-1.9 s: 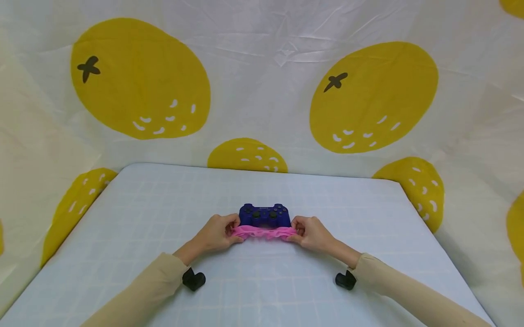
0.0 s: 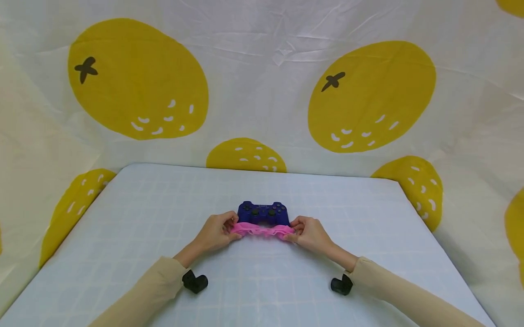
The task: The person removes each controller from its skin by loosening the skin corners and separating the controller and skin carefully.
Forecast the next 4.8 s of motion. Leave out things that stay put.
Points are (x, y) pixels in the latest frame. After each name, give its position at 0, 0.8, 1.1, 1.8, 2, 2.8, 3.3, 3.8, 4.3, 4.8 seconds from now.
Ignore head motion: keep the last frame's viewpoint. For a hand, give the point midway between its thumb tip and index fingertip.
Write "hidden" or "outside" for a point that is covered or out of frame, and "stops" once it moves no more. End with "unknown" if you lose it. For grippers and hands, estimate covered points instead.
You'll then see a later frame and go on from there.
dark blue game controller: (263, 213) (263, 212) (263, 212) (261, 212) (259, 211) (252, 210) (255, 207) (254, 206) (253, 205) (247, 206)
pink silicone controller skin: (263, 231) (262, 230) (262, 230) (260, 230) (258, 229) (251, 228) (250, 233) stops
left hand: (238, 233) (238, 233) (238, 234) (234, 230) (234, 230) (227, 231) stops
right hand: (286, 235) (286, 235) (287, 235) (286, 238) (284, 236) (274, 236) (269, 238) stops

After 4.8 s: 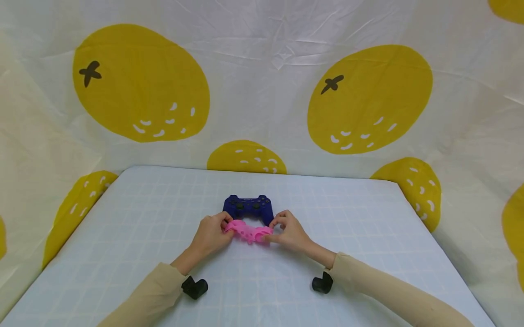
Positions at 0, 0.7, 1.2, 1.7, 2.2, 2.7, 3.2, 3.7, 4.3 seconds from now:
pink silicone controller skin: (249, 233) (251, 235) (252, 235) (253, 229) (252, 233) (255, 245) (258, 250) (261, 249) (259, 246)
left hand: (229, 230) (237, 227) (235, 225) (233, 227) (231, 233) (236, 247) (243, 243) (245, 242) (247, 235)
right hand: (265, 237) (268, 231) (269, 230) (272, 223) (272, 224) (280, 242) (282, 244) (282, 235) (281, 235)

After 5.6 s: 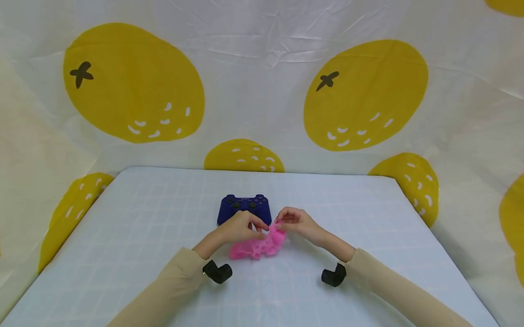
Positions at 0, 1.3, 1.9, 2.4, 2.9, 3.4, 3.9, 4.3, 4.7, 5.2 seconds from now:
pink silicone controller skin: (260, 244) (254, 239) (254, 236) (256, 233) (257, 232) (261, 240) (265, 241) (264, 239) (267, 233) (266, 231)
left hand: (267, 237) (258, 230) (252, 229) (249, 225) (249, 225) (259, 233) (250, 236) (243, 236) (241, 230) (242, 227)
right hand: (277, 226) (275, 231) (278, 232) (283, 232) (284, 235) (280, 230) (284, 235) (288, 235) (290, 231) (291, 231)

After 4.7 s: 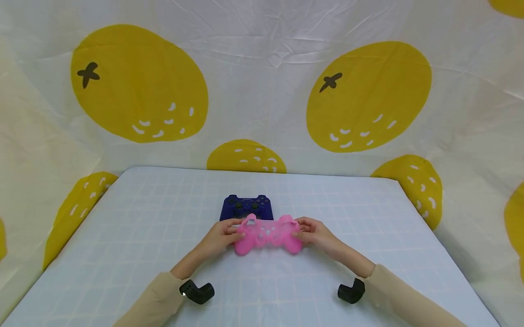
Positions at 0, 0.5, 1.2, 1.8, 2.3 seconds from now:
pink silicone controller skin: (269, 233) (268, 231) (280, 224) (300, 214) (309, 207)
left hand: (243, 230) (244, 227) (255, 221) (277, 209) (288, 201)
right hand: (292, 232) (293, 232) (307, 225) (325, 214) (336, 207)

